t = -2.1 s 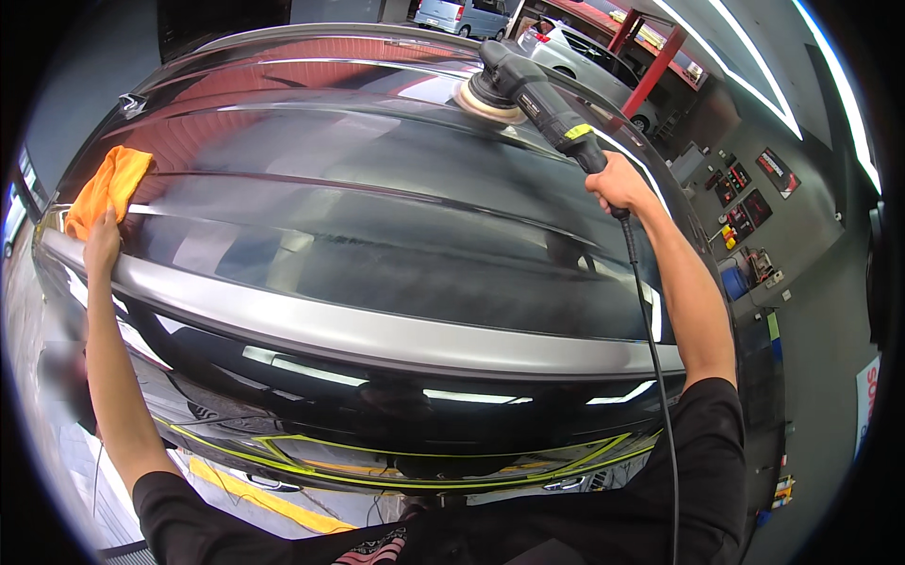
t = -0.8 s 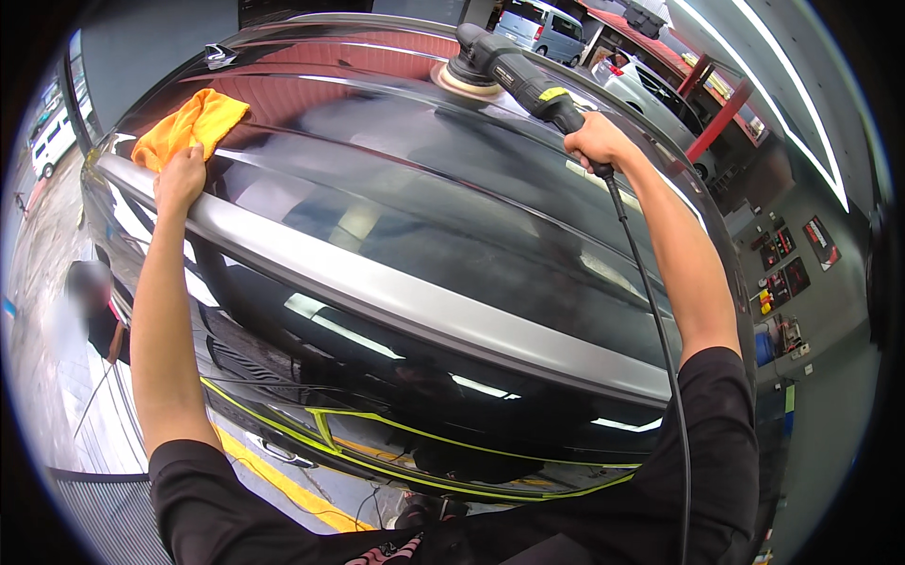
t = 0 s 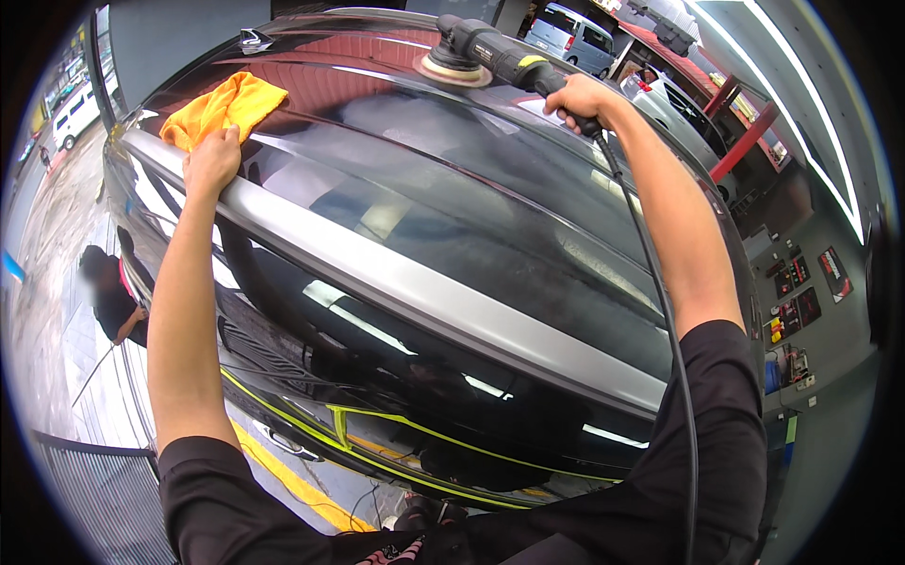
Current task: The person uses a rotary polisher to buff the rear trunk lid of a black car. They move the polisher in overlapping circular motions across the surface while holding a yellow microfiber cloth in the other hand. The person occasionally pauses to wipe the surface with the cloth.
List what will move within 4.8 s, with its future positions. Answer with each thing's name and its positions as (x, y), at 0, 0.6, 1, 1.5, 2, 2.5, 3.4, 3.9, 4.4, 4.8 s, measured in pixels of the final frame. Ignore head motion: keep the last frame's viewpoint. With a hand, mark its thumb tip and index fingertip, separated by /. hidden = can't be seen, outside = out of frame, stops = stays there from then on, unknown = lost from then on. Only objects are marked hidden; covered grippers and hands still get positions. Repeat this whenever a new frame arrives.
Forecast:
black corded rotary polisher: (492, 55) (474, 55) (472, 49) (487, 55) (486, 52) (489, 54) (506, 59) (513, 64) stops
left hand: (233, 127)/(226, 138) (228, 119)/(220, 129) (226, 114)/(218, 123) (216, 113)/(209, 120) (216, 104)/(211, 111) (219, 98)/(213, 106) (225, 87)/(220, 94) stops
right hand: (544, 110)/(556, 114) (521, 81)/(552, 117) (518, 79)/(549, 112) (536, 87)/(566, 125) (533, 84)/(562, 122) (532, 85)/(561, 116) (538, 90)/(561, 117) stops

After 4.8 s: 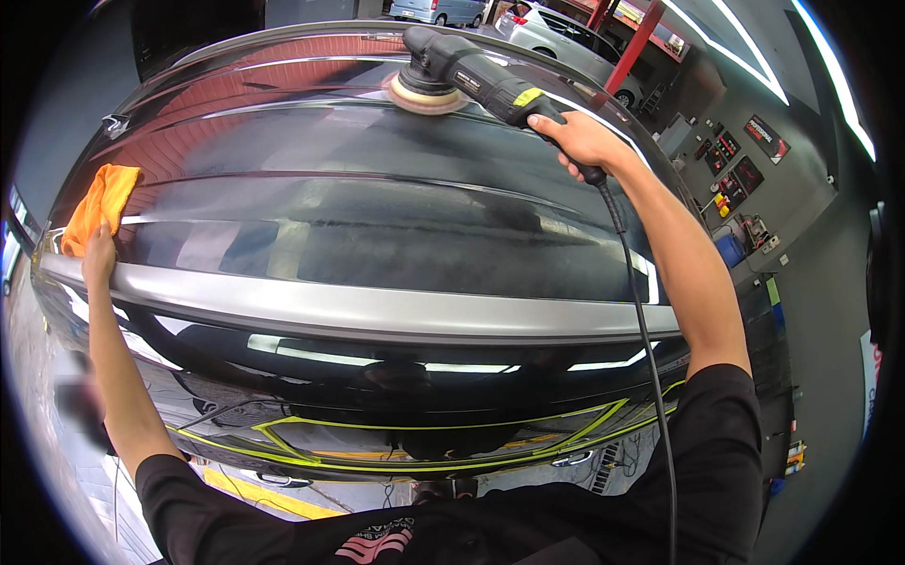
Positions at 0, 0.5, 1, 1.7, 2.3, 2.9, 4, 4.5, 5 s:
black corded rotary polisher: (479, 78) (485, 82) (491, 85) (507, 91) (521, 97) (531, 101) (521, 110) (502, 102) (490, 97)
left hand: (106, 220)/(105, 227) (107, 204)/(109, 211) (108, 199)/(109, 205) (115, 191)/(114, 197) (117, 188)/(118, 196) (120, 179)/(114, 184) (525, 87)/(511, 76) (493, 73)/(475, 62) (476, 66)/(456, 60)
right hand: (531, 120)/(561, 145) (538, 124)/(565, 150) (541, 126)/(566, 153) (551, 130)/(572, 157) (560, 136)/(579, 162) (567, 140)/(587, 166) (568, 146)/(586, 170) (572, 158)/(576, 138) (564, 151)/(569, 127)

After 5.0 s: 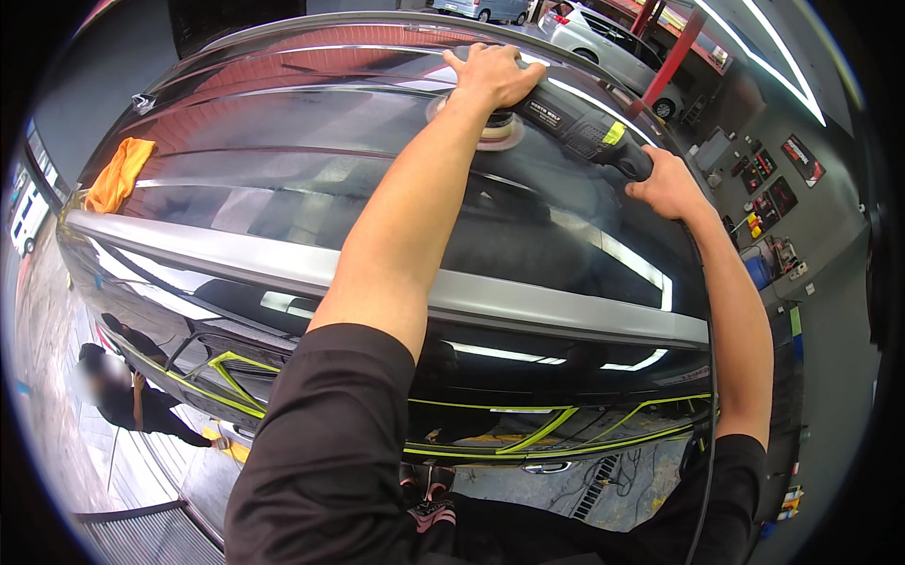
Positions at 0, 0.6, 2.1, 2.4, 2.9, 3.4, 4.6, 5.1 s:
black corded rotary polisher: (552, 110) (571, 124) (543, 108) (542, 104) (528, 101) (491, 84) (546, 99) (565, 108)
left hand: (537, 69)/(511, 58) (562, 82)/(539, 65) (180, 201)/(172, 187) (180, 191)/(183, 196) (185, 200)/(190, 209) stops
right hand: (635, 189)/(641, 157) (650, 209)/(652, 184) (640, 199)/(640, 165) (643, 199)/(644, 159) (631, 186)/(631, 160) (604, 156)/(604, 127) (652, 175)/(647, 159) (663, 188)/(660, 174)

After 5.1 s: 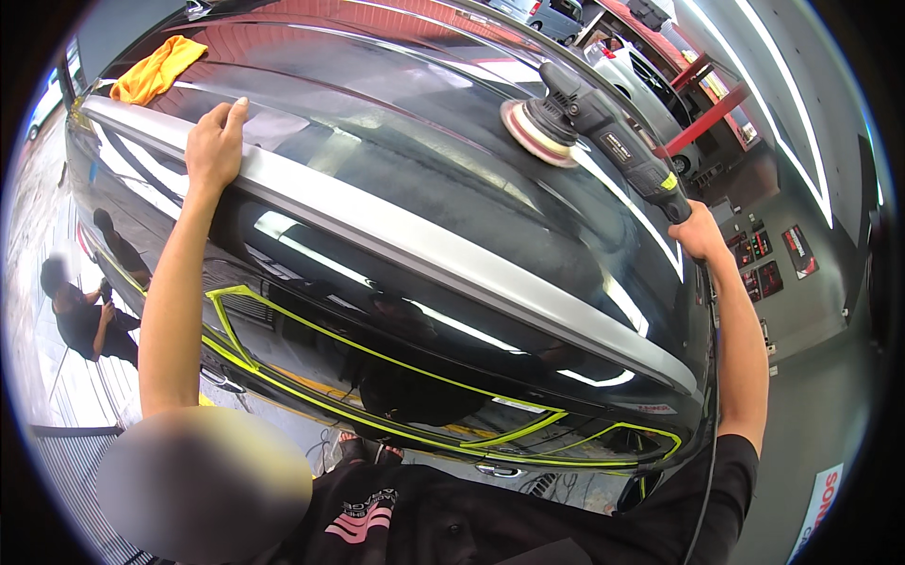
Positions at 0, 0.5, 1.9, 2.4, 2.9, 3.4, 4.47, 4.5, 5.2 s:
black corded rotary polisher: (611, 138) (556, 96) (478, 54) (456, 42) (448, 43) (512, 72) (490, 60) (485, 58) (495, 61)
left hand: (243, 100)/(239, 118) (247, 103)/(244, 122) (259, 105)/(253, 121) (264, 107)/(257, 122) (267, 111)/(261, 124) (261, 108)/(254, 123) (269, 115)/(261, 132) (269, 115)/(261, 132) (262, 112)/(254, 130)
right hand: (675, 229)/(675, 217) (635, 186)/(639, 175) (568, 129)/(571, 115) (547, 111)/(550, 96) (541, 109)/(544, 96) (599, 147)/(598, 134) (584, 130)/(582, 120) (580, 128)/(578, 118) (586, 132)/(589, 125)

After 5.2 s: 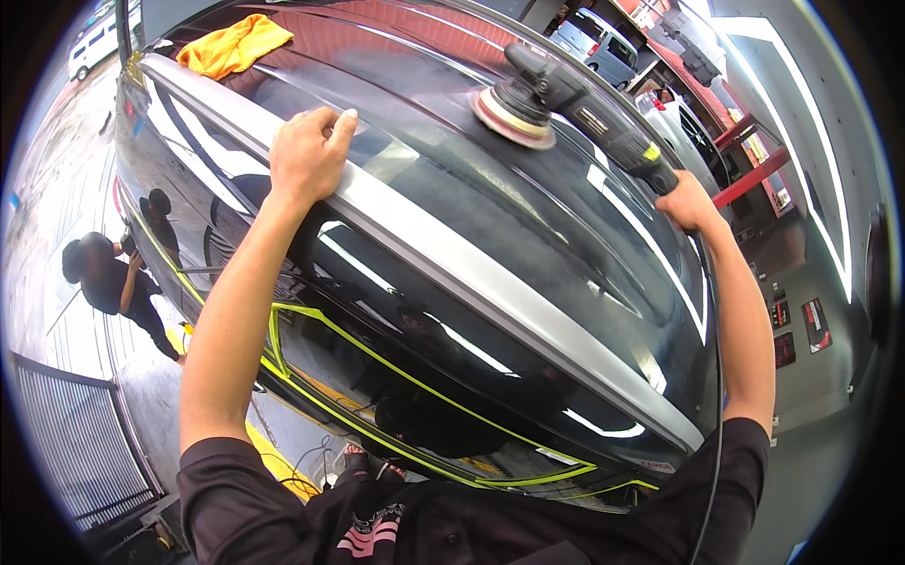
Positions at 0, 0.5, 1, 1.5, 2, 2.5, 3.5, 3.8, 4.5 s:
black corded rotary polisher: (588, 113) (570, 98) (505, 57) (494, 55) (545, 86) (461, 37) (434, 28) (433, 27) (458, 35)
left hand: (353, 114)/(336, 130) (356, 116)/(334, 135) (360, 120)/(338, 137) (360, 120)/(342, 134) (361, 120)/(345, 134) stops
right hand: (661, 204)/(665, 197) (647, 186)/(651, 179) (590, 133)/(598, 128) (582, 131)/(591, 126) (626, 171)/(629, 161) (553, 106)/(560, 100) (526, 95)/(532, 91) (532, 95)/(537, 90) (552, 106)/(558, 101)

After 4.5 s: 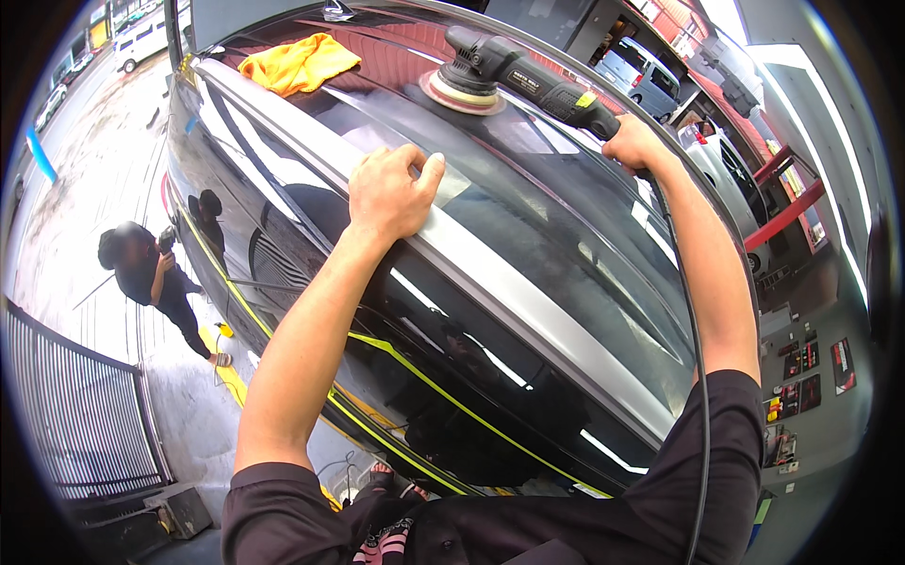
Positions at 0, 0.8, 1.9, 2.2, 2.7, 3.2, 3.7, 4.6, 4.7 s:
black corded rotary polisher: (522, 75) (538, 84) (593, 125) (540, 91) (482, 66) (484, 72) (502, 80) (496, 97) (498, 98)
left hand: (440, 161)/(420, 168) (440, 162)/(421, 170) (443, 161)/(423, 171) (444, 163)/(424, 172) (446, 163)/(425, 171) (440, 154)/(424, 163) (508, 44)/(490, 27) (497, 50)/(485, 43) (503, 54)/(490, 49)
right hand: (609, 151)/(614, 146) (623, 166)/(628, 160) (665, 217)/(670, 206) (625, 177)/(629, 166) (578, 139)/(582, 131) (574, 142)/(577, 143) (575, 150)/(577, 156) (540, 182)/(541, 168) (534, 188)/(535, 172)

